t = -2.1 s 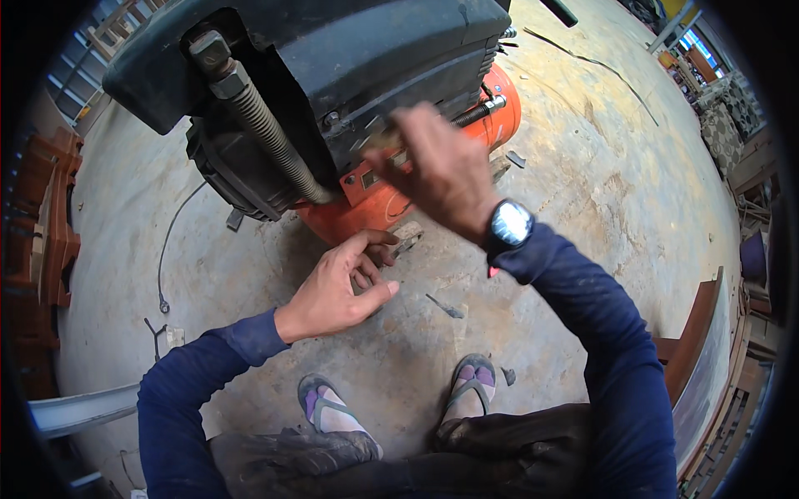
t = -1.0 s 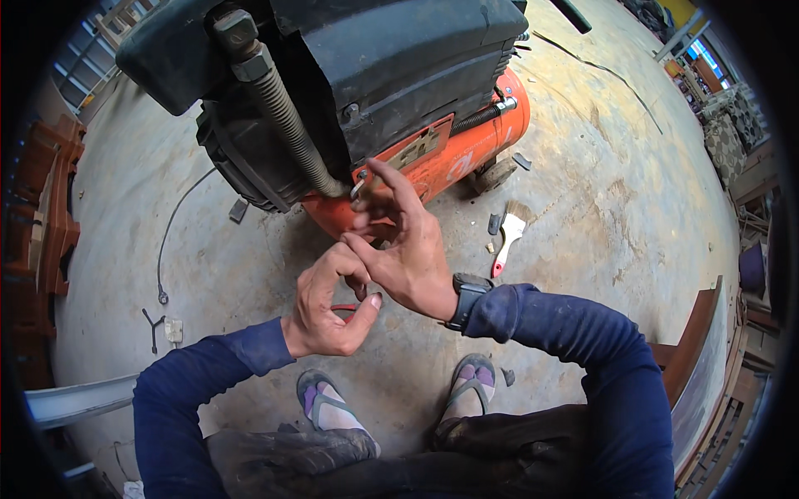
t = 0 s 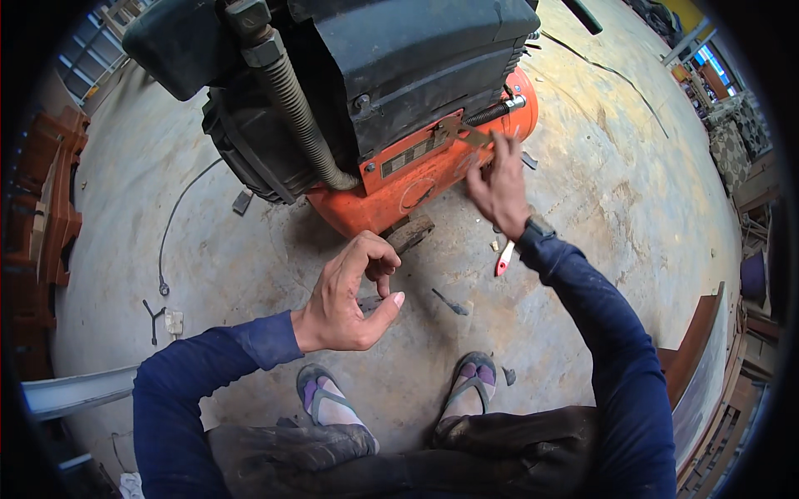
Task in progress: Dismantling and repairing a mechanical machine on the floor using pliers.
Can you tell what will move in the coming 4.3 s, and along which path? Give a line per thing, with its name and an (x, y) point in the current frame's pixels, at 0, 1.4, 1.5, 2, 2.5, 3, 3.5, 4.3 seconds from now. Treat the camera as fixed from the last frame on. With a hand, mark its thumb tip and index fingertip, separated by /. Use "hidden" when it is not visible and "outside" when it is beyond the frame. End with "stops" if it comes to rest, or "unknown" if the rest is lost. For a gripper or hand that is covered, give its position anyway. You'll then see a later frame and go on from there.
flat metal wrench: (472, 136) (452, 107) (451, 100) (480, 95) (493, 167) (475, 267) (466, 286) (466, 286)
red-handled pliers: (365, 303) (365, 303) (355, 299) (355, 296) (360, 288) (386, 281) (409, 148) (446, 137)
left hand: (395, 293)/(393, 265) (368, 322)/(375, 292) (350, 321)/(353, 291) (347, 322)/(351, 294) (348, 322)/(352, 298) (387, 311)/(379, 296) (461, 209)/(435, 179) (505, 168)/(514, 179)
right hand: (482, 158)/(496, 128) (457, 65)/(467, 41) (455, 57)/(460, 38) (520, 46)/(507, 46) (509, 145)/(502, 143) (474, 260)/(463, 241) (461, 232)/(439, 193) (498, 228)/(488, 137)

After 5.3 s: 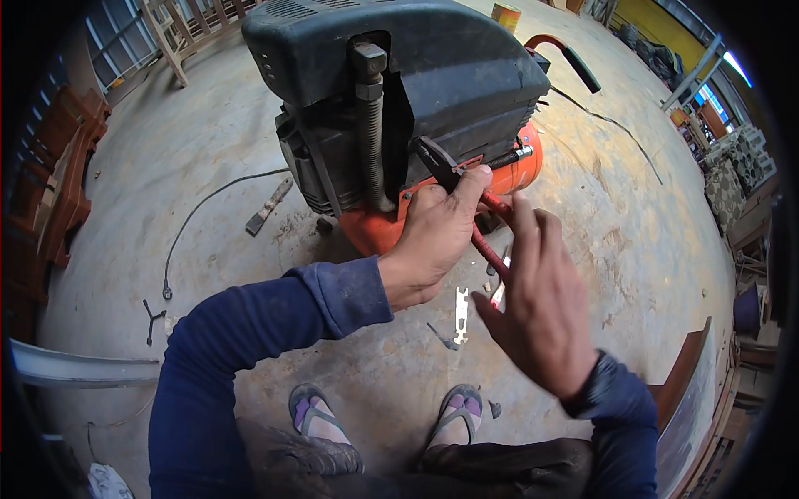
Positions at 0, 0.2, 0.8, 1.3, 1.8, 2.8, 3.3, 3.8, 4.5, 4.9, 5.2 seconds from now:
left hand: (490, 171)/(502, 198) (487, 168)/(496, 189) (495, 154)/(499, 168) (491, 175)/(503, 203) (493, 172)/(500, 201) (501, 162)/(511, 199) (489, 176)/(499, 194) (499, 187)/(497, 190) (503, 186)/(501, 203) (507, 178)/(507, 192) (503, 178)/(503, 192)
right hand: (499, 262)/(523, 211) (491, 258)/(508, 197) (503, 249)/(528, 193) (468, 277)/(498, 205) (463, 293)/(484, 217) (478, 271)/(493, 233) (470, 278)/(500, 215) (487, 266)/(501, 220) (473, 275)/(510, 204) (477, 275)/(502, 200) (482, 265)/(509, 198)

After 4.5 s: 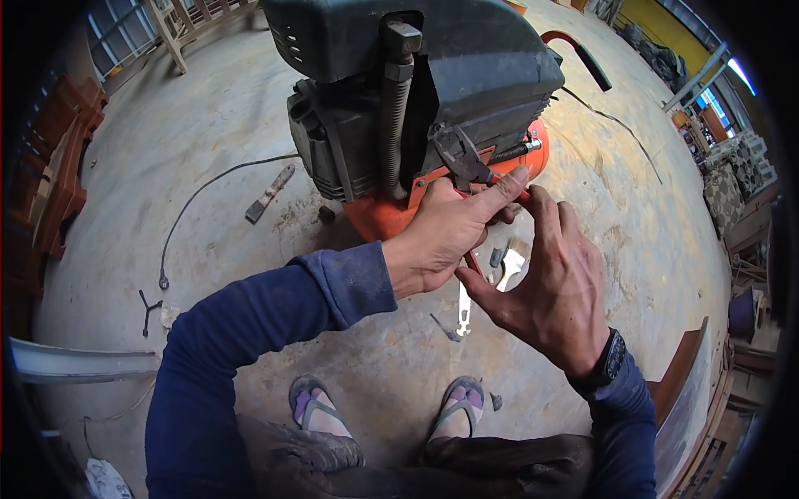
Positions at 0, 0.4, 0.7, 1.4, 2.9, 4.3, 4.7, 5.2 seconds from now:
left hand: (523, 177)/(518, 194) (528, 169)/(525, 183) (522, 169)/(520, 183) (518, 170)/(527, 191) (509, 142)/(523, 176) (512, 164)/(526, 182) (525, 165)/(526, 185) (528, 172)/(528, 183)
right hand: (490, 265)/(529, 196) (494, 265)/(521, 191) (497, 256)/(526, 189) (505, 250)/(502, 225) (511, 250)/(528, 203) (486, 255)/(522, 187) (501, 256)/(523, 194) (511, 244)/(521, 200)

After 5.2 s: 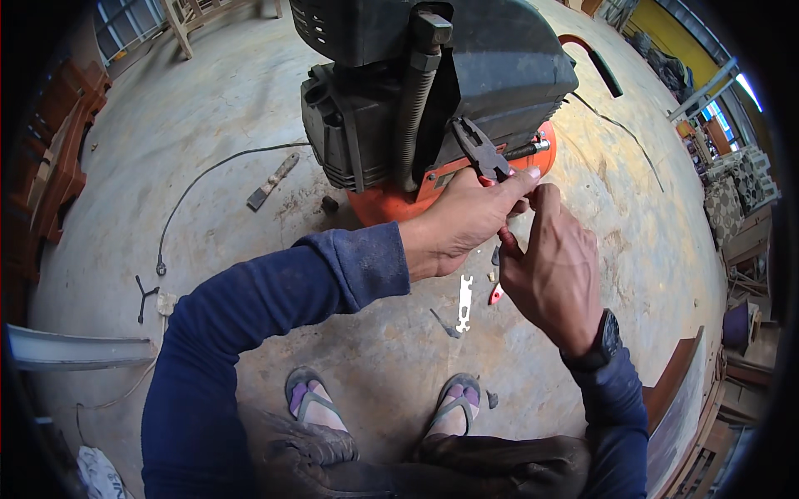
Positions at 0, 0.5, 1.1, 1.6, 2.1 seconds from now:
left hand: (541, 171)/(538, 182) (549, 185)/(547, 208) (544, 176)/(547, 197) (534, 169)/(542, 192) (553, 153)/(553, 179)
right hand: (519, 242)/(531, 198) (519, 265)/(501, 231) (505, 253)/(541, 191) (510, 242)/(536, 192) (519, 235)/(533, 193)

